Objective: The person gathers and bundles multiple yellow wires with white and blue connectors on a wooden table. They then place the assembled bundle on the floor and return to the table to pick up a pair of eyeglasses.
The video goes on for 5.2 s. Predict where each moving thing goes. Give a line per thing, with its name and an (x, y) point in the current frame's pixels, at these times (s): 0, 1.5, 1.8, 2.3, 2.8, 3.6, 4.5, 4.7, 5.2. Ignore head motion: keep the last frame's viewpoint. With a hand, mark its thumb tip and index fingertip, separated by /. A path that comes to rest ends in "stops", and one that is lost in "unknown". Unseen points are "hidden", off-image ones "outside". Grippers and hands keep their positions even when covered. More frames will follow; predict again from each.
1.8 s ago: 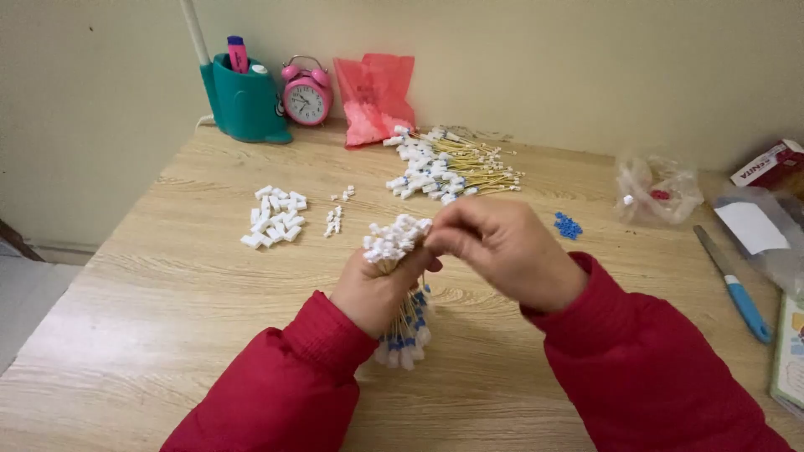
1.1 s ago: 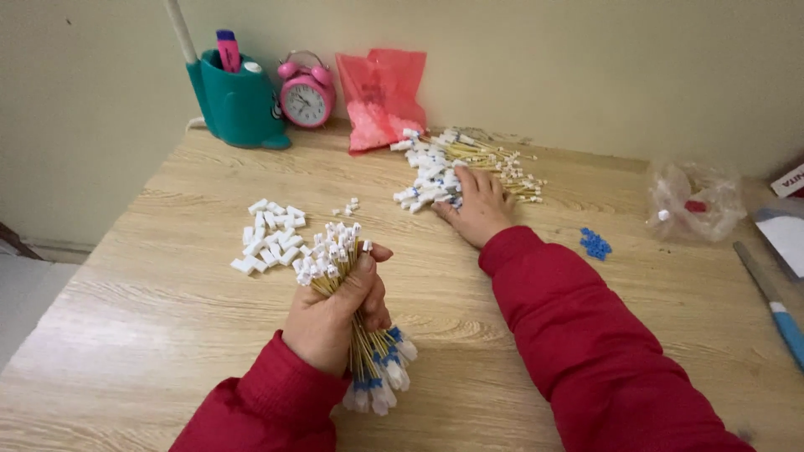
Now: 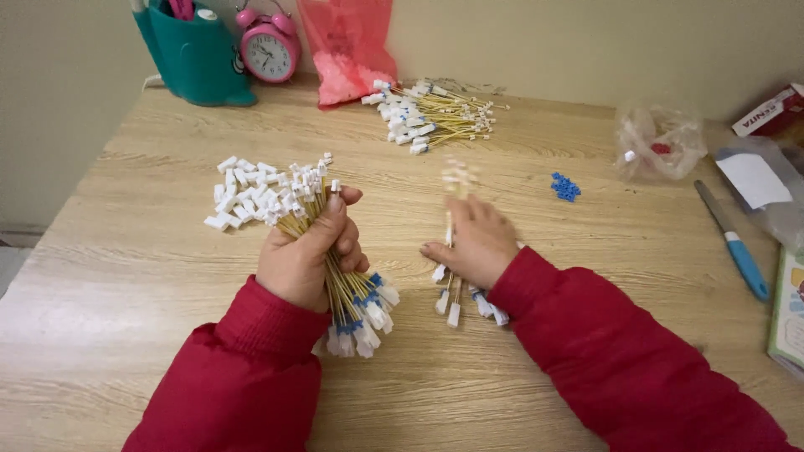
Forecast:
small bunch of yellow wires with connectors: (465, 245) (415, 223) stops
right hand: (421, 252)/(446, 202) (441, 191)/(442, 191) (439, 200)/(442, 198) (462, 192)/(464, 187) (427, 208)/(431, 206) (414, 217)/(424, 213) (456, 164)/(453, 162) (459, 193)/(459, 193) (433, 234)/(445, 235)

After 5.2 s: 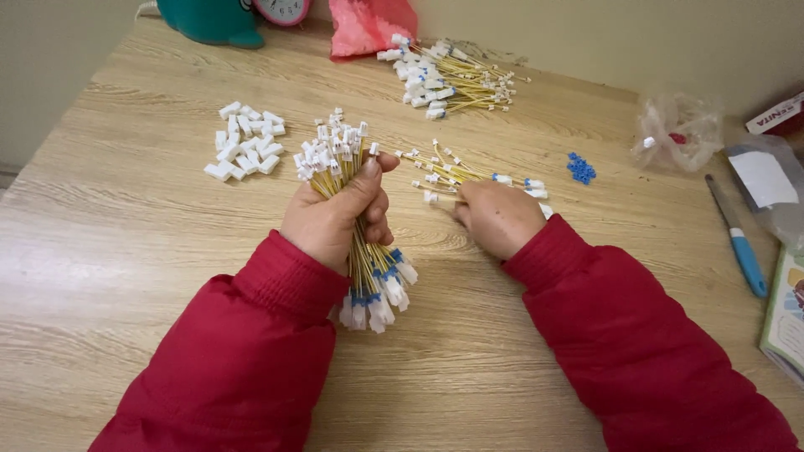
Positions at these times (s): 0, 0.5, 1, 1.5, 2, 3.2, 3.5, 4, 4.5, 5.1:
large bundle of yellow wires with white and blue connectors: (356, 229) (357, 228) (358, 229) (355, 230) (356, 230) (356, 231) (358, 232) (356, 233) (379, 246) (379, 237)
left hand: (378, 163)/(392, 163) (381, 163)/(395, 165) (381, 165)/(395, 165) (380, 163)/(394, 166) (380, 164)/(394, 164) (377, 161)/(391, 163) (376, 164)/(397, 165) (381, 166)/(394, 165) (409, 188)/(413, 176) (404, 173)/(405, 181)
right hand: (455, 209)/(466, 212) (507, 213)/(518, 209) (498, 194)/(508, 190) (465, 187)/(476, 183) (478, 146)/(494, 158) (448, 147)/(454, 152) (493, 76)/(510, 100) (481, 160)/(500, 165) (455, 161)/(464, 188) (421, 214)/(408, 170)

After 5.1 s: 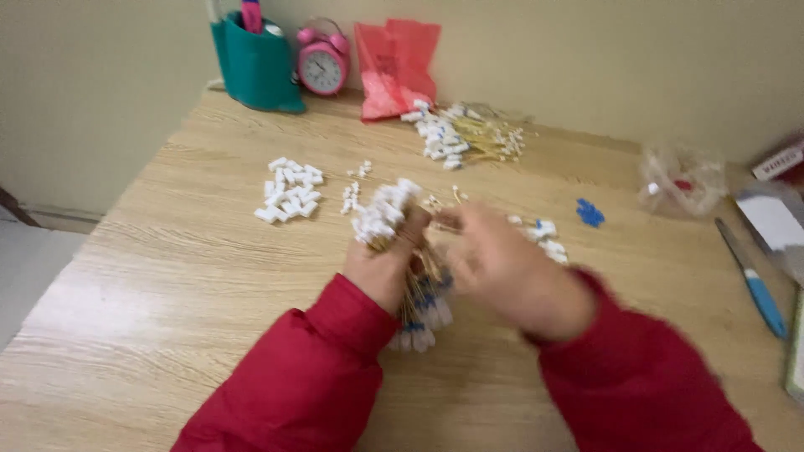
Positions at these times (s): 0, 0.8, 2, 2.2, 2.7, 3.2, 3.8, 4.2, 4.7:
large bundle of yellow wires with white and blue connectors: (404, 266) (397, 272) (397, 273) (397, 274) (392, 270) (394, 270) (407, 274) (411, 280) (381, 255)
left hand: (426, 213)/(426, 219) (407, 212)/(424, 216) (411, 214)/(425, 217) (412, 213)/(426, 217) (404, 206)/(420, 220) (406, 207)/(421, 224) (442, 219)/(437, 222) (447, 239)/(437, 223) (389, 199)/(401, 212)
right hand: (440, 246)/(429, 210) (491, 235)/(489, 220) (505, 191)/(517, 208) (505, 188)/(517, 209) (493, 222)/(495, 236) (471, 231)/(470, 240) (429, 200)/(410, 211) (434, 206)/(419, 204) (496, 213)/(492, 202)

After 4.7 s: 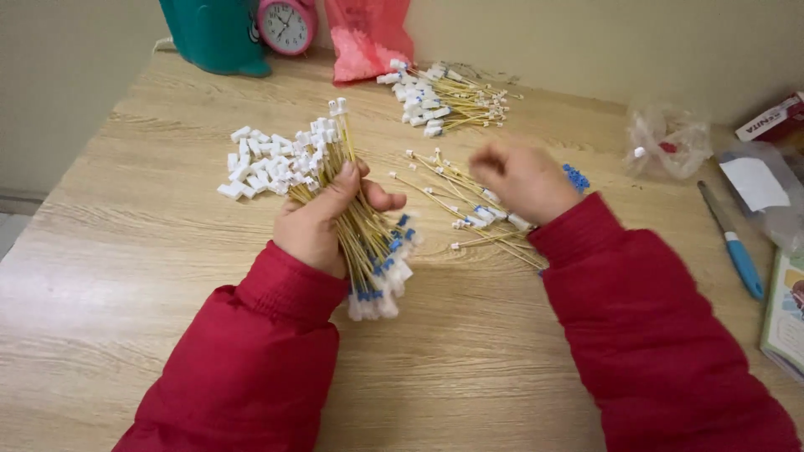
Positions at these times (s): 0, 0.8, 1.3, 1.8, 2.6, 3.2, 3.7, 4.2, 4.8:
large bundle of yellow wires with white and blue connectors: (349, 223) (361, 232) (362, 233) (363, 233) (364, 235) (368, 237) (386, 249) (391, 255) (372, 245)
left hand: (355, 161)/(370, 176) (371, 180)/(380, 167) (374, 184)/(382, 171) (378, 184)/(384, 172) (376, 177)/(386, 172) (382, 180)/(392, 174) (432, 204)/(423, 187) (414, 210)/(416, 178) (393, 181)/(408, 184)
right hand: (475, 176)/(471, 165) (474, 157)/(466, 150) (447, 190)/(467, 172) (476, 159)/(481, 159) (442, 197)/(452, 206) (419, 194)/(420, 204) (404, 168)/(378, 158) (398, 228)/(358, 167) (457, 223)/(462, 210)

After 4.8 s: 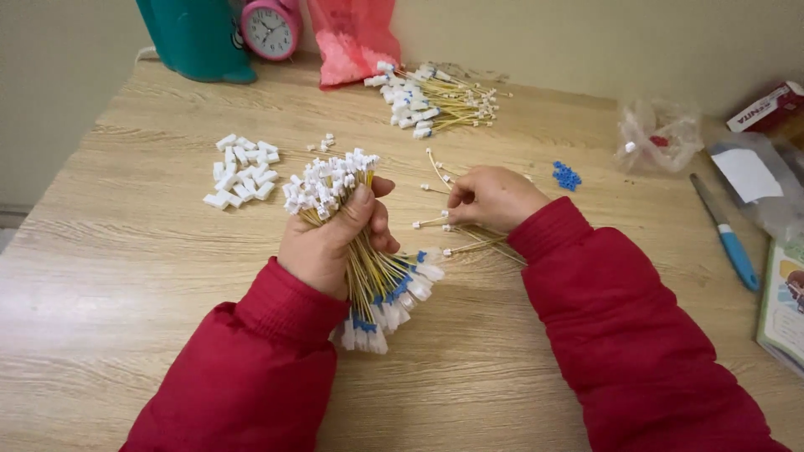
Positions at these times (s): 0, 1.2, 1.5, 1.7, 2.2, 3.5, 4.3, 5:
large bundle of yellow wires with white and blue connectors: (357, 249) (360, 254) (362, 254) (361, 254) (360, 257) (361, 253) (367, 263) (400, 267)
small bunch of yellow wires with connectors: (484, 229) (484, 229) (484, 229) (484, 229) (479, 222) (476, 240) (572, 209) hidden
left hand: (375, 183)/(391, 185) (376, 193)/(389, 193) (378, 193)/(389, 194) (380, 193)/(391, 193) (378, 194)/(389, 194) (378, 191)/(391, 194) (387, 192)/(400, 194) (424, 199)/(430, 193)
right hand: (447, 222)/(452, 209) (484, 135)/(483, 131) (480, 178)/(486, 182) (478, 193)/(486, 189) (463, 182)/(477, 171) (476, 256)/(497, 226) (501, 193)/(513, 214) (515, 212)/(516, 213)

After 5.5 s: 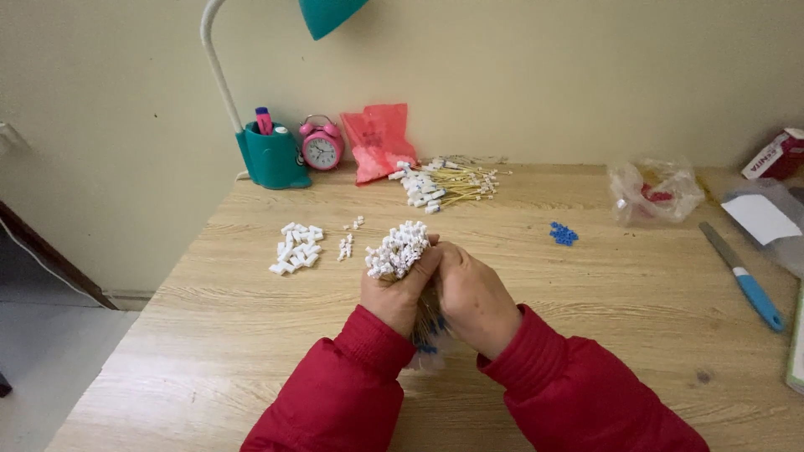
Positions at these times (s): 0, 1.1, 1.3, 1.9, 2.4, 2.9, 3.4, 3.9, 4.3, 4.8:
large bundle of yellow wires with white and blue connectors: (415, 299) (381, 288) (382, 287) (384, 289) (380, 291) (373, 287) stops
loose pile of yellow wires with connectors: (447, 183) (447, 183) (444, 179) (462, 204) (444, 227) (435, 225) (440, 244) (436, 235) stops
left hand: (450, 253)/(443, 239) (372, 252)/(388, 255) (372, 255)/(390, 257) (374, 241)/(389, 249) (375, 240)/(393, 246) (367, 238)/(386, 244) stops
right hand: (436, 266)/(426, 270) (456, 196)/(452, 154) (443, 190)/(443, 162) (457, 220)/(471, 219) (485, 262)/(449, 210) (437, 255)/(398, 233) (419, 222)/(425, 195) (460, 242)/(462, 237) (446, 242)/(448, 237) (439, 238)/(438, 235)

